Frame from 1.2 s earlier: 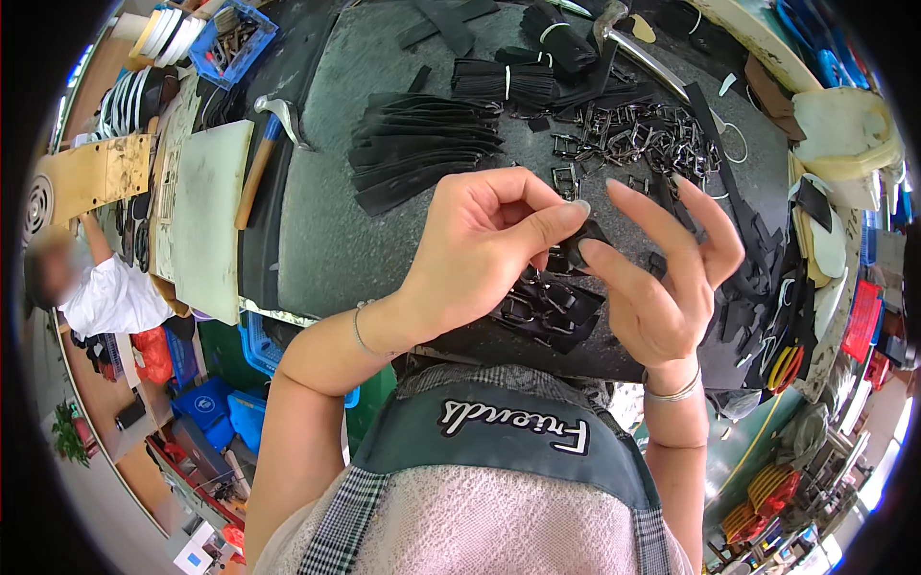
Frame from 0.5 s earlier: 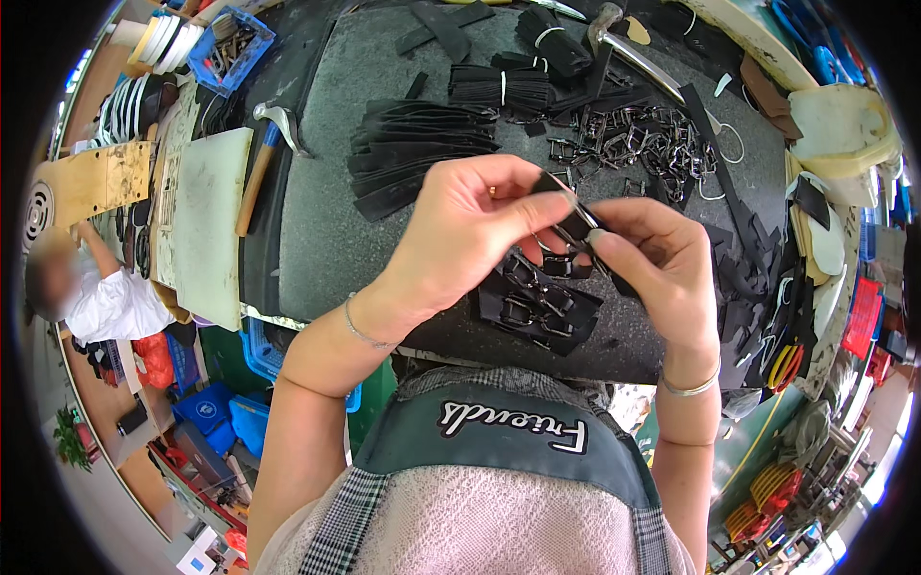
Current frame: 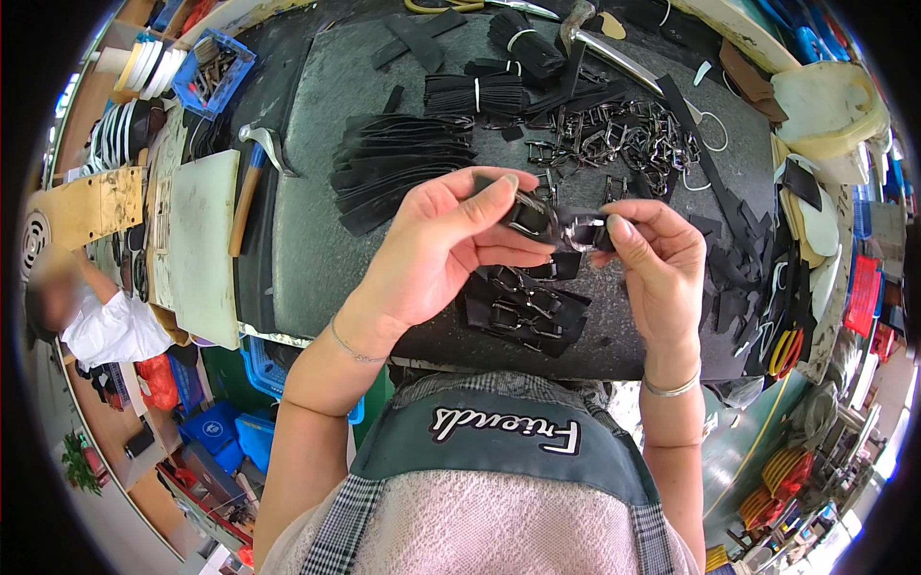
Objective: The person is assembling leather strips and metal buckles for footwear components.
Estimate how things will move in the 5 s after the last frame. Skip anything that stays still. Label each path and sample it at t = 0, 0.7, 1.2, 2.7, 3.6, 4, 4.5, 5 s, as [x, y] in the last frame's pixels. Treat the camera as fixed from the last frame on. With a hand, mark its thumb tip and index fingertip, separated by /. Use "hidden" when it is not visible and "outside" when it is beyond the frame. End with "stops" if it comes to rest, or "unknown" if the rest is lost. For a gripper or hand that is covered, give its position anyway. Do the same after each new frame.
black leather strap with metal buckles: [554, 226] [565, 252] [569, 245] [566, 250] [565, 262] [538, 266] [534, 266] [534, 290]
left hand: [499, 184]/[534, 184] [526, 243]/[531, 228] [490, 224]/[508, 216] [508, 228]/[515, 214] [515, 265]/[517, 246] [498, 264]/[511, 229] [499, 266]/[515, 250] [512, 361]/[541, 317]
right hand: [619, 221]/[604, 207] [640, 223]/[620, 238] [654, 220]/[619, 235] [641, 219]/[613, 250] [635, 238]/[628, 238] [654, 245]/[651, 230] [573, 321]/[585, 245] [687, 277]/[692, 256]

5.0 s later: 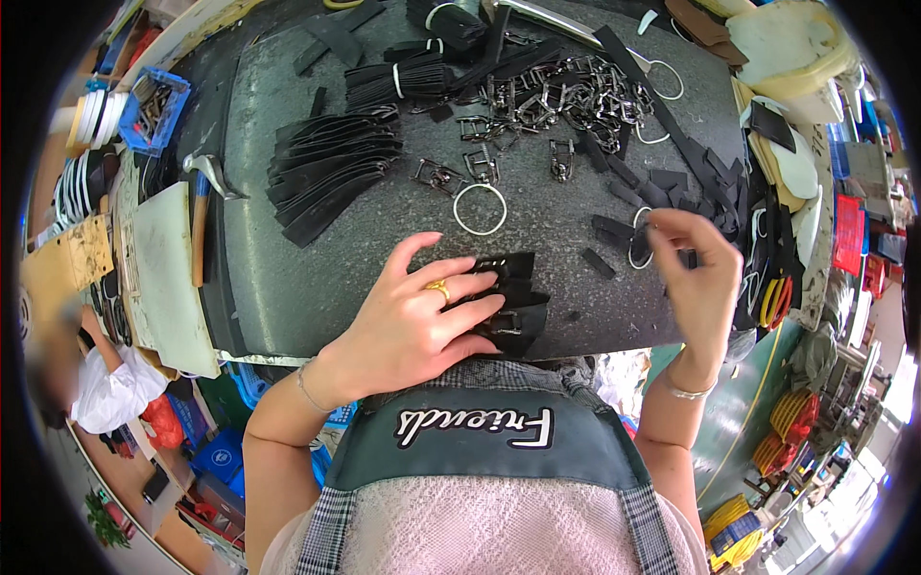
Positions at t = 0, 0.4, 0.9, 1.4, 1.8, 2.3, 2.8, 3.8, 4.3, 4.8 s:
small narrow black leather strip: [642, 240] [618, 221] [622, 213] [620, 208] [543, 229] [571, 204] [510, 224] [549, 197] [539, 212] [521, 226]
dark metal buckle: [561, 160] [561, 160] [561, 160] [557, 200] [497, 218] [498, 204] [498, 207] [531, 224] [532, 226] [520, 237]
wide black leather strip: hidden hidden hidden hidden hidden hidden hidden [337, 200] [471, 193] [493, 214]
left hand: [479, 351]/[501, 301] [502, 257]/[514, 244] [554, 239]/[561, 201] [538, 200]/[528, 187] [499, 221]/[484, 219] [499, 226]/[489, 196] [504, 229]/[485, 206] [372, 199]/[369, 189] [437, 191]/[438, 180] [471, 211]/[483, 210]
right hand: [656, 238]/[659, 215] [619, 227]/[620, 211] [632, 214]/[635, 189] [615, 213]/[619, 196] [537, 236]/[542, 225] [579, 211]/[592, 195] [543, 250]/[539, 242] [545, 215]/[544, 200] [535, 227]/[537, 211] [534, 228]/[524, 221]

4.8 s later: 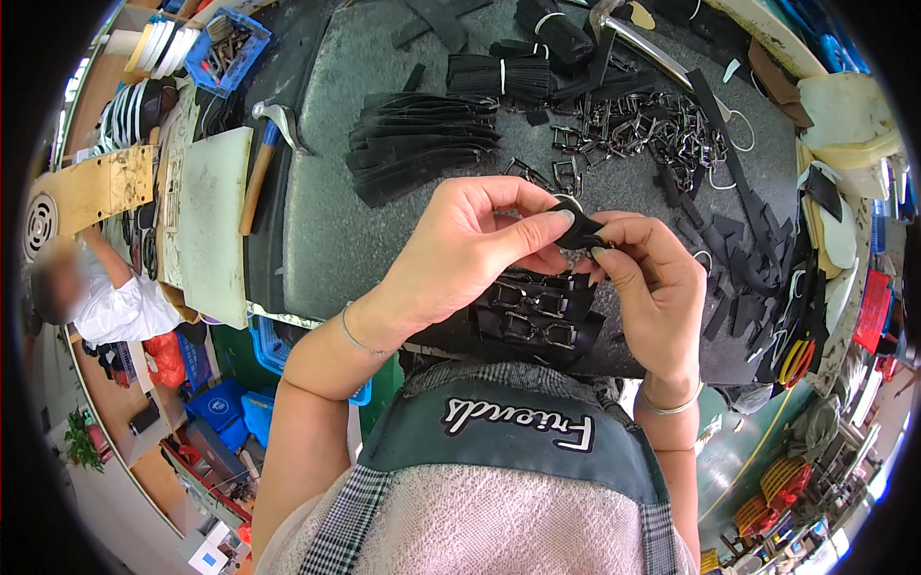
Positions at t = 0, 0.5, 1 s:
small narrow black leather strip: [596, 241] [600, 280] hidden
wide black leather strip: [574, 226] [572, 279] [575, 236]
left hand: [558, 218]/[565, 220] [552, 251]/[582, 266] [570, 239]/[568, 238]
right hand: [607, 246]/[599, 238] [605, 277]/[600, 271] [601, 255]/[594, 244]

